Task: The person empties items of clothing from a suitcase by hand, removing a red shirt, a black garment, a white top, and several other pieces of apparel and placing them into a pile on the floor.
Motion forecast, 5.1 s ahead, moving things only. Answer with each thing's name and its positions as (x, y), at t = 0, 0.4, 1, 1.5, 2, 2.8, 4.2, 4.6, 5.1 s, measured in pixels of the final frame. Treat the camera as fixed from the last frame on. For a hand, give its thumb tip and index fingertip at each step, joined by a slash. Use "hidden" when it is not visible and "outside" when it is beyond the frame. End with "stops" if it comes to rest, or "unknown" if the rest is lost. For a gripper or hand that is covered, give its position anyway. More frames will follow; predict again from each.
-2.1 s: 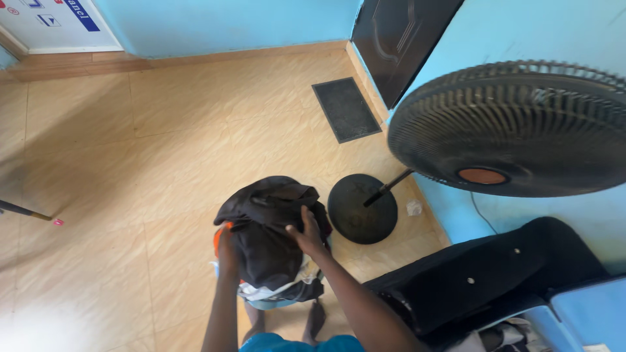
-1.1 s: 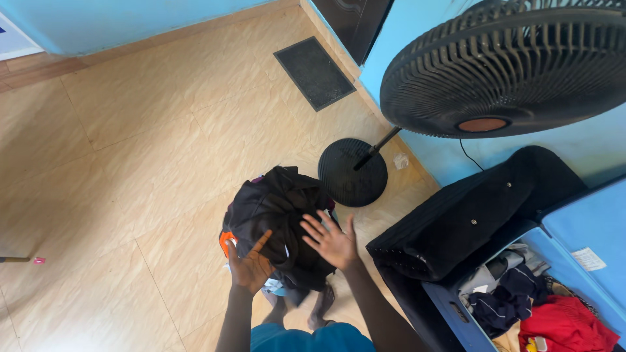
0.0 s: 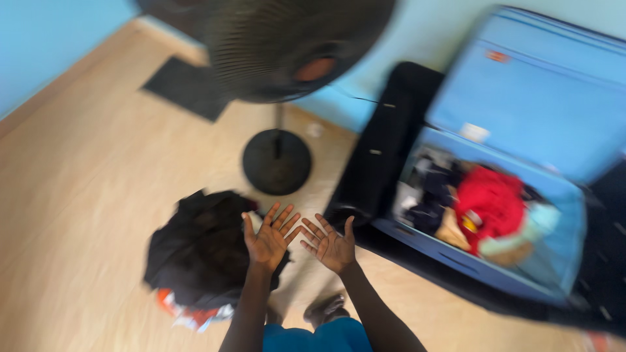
red sweater: (489, 203) (489, 203) (489, 203) (489, 203) (483, 198) (585, 206) outside outside outside
left hand: (242, 214)/(280, 203) (384, 190)/(410, 199) (485, 191)/(495, 209) (495, 155)/(492, 166) (475, 174)/(475, 184) (548, 188)/(555, 189) outside unknown
right hand: (354, 217)/(315, 215) (474, 251)/(430, 231) (561, 270)/(522, 244) (579, 201)/(541, 193) (491, 203)/(489, 200) outside outside outside/(569, 243) (419, 120)/(291, 131)

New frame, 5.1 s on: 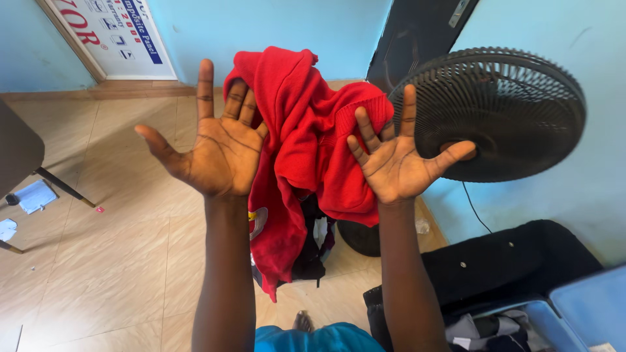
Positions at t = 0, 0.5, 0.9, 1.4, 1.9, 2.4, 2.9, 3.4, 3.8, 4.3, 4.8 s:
red sweater: (303, 147) (274, 153) (271, 189) (271, 198) stops
left hand: (134, 136)/(211, 70) (201, 130)/(243, 116) (244, 171)/(267, 181) (225, 150)/(246, 159) (271, 143)/(299, 157) (398, 223)/(419, 249) outside outside outside outside outside
right hand: (472, 146)/(408, 92) (349, 158)/(315, 141) (312, 192)/(309, 200) (317, 177)/(315, 179) (342, 195)/(329, 187) (457, 327)/(438, 299) outside outside outside outside outside

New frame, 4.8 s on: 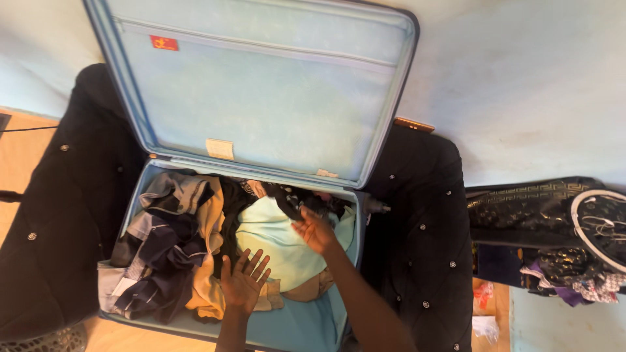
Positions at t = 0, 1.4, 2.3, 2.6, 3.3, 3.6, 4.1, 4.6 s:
dark garment with white print: (298, 202) (290, 261) outside outside outside outside outside outside
left hand: (224, 256)/(250, 249) (126, 271)/(203, 226) outside outside unknown
right hand: (304, 209)/(301, 206) (459, 293)/(422, 280) outside outside outside outside outside outside

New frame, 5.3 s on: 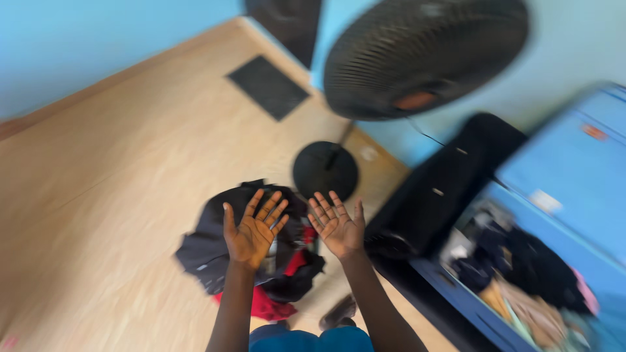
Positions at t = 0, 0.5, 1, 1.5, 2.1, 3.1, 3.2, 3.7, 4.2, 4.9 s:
beige garment: (533, 315) (533, 315) (533, 315) (533, 315) (572, 290) outside outside outside (600, 329) outside
left hand: (224, 205)/(263, 190) (439, 215)/(461, 227) (539, 248)/(545, 269) (570, 266)/(565, 285) (550, 245)/(542, 255) outside outside outside outside/(602, 328) outside
right hand: (360, 198)/(330, 190) (543, 283)/(504, 260) outside/(596, 343) outside/(585, 331) outside outside outside outside outside (580, 317)/(471, 300)

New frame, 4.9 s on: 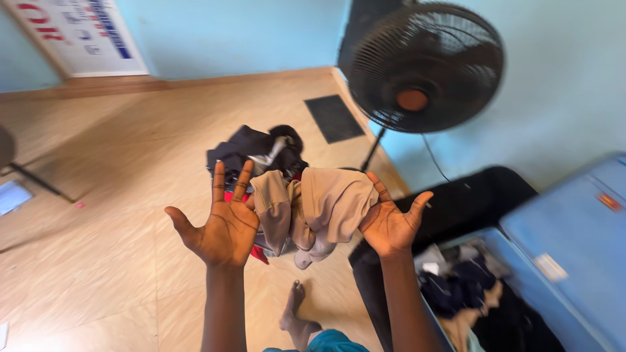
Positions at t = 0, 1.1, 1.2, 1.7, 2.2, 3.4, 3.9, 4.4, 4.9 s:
beige garment: (313, 207) (262, 151) (261, 152) (245, 163) stops
mint green shirt: outside outside outside outside outside outside outside outside (571, 344)
left hand: (166, 213)/(222, 162) (200, 127)/(220, 140) (199, 120)/(217, 130) (223, 123)/(250, 133) (240, 131)/(258, 145) (448, 221)/(464, 255) (534, 295)/(540, 332) (549, 306)/(543, 331) (505, 290)/(497, 307)
right hand: (433, 195)/(368, 174) (283, 145)/(271, 155) (277, 151)/(268, 163) (280, 134)/(266, 139) (290, 147)/(273, 152) (509, 342)/(485, 293) outside outside outside

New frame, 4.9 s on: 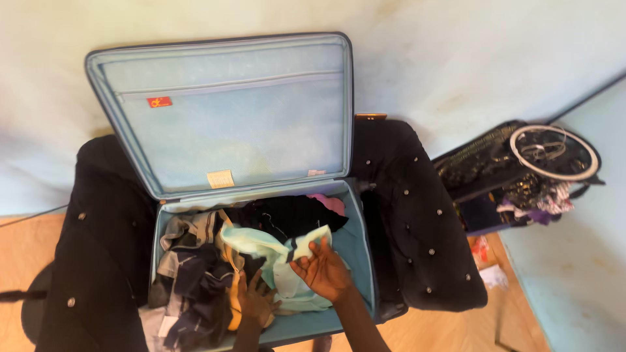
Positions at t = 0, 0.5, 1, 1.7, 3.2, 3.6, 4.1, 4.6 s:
mint green shirt: (289, 264) (348, 223) (290, 235) (262, 248) outside hidden hidden outside
left hand: (238, 274)/(259, 269) (312, 234)/(346, 223) (206, 272)/(260, 215) (88, 351)/(183, 233) unknown
right hand: (323, 240)/(314, 245) (509, 193)/(464, 186) (488, 199)/(399, 172) (407, 213)/(328, 201) outside unknown

